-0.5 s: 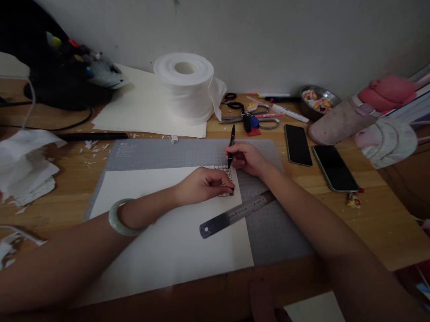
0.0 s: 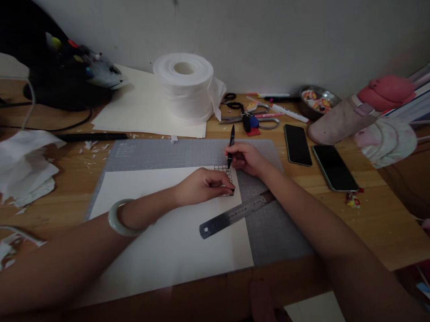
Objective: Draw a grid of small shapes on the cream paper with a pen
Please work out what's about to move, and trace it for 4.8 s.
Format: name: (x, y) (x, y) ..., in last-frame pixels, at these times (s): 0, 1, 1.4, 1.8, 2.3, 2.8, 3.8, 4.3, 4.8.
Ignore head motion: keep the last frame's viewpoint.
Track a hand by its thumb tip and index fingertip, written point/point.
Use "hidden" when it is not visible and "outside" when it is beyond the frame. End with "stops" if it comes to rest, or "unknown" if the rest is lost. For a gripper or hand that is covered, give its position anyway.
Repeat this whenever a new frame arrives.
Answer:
black pen: (230, 148) (223, 153) (221, 157) (219, 159) (221, 158) (233, 152) (260, 174) (260, 175) (282, 201)
right hand: (225, 150)/(227, 154) (219, 170)/(221, 171) (219, 175)/(221, 178) (219, 178)/(220, 182) (221, 178)/(221, 182) (226, 163)/(227, 163) (242, 179)/(241, 185) (243, 182)/(243, 187) (254, 200)/(251, 201)

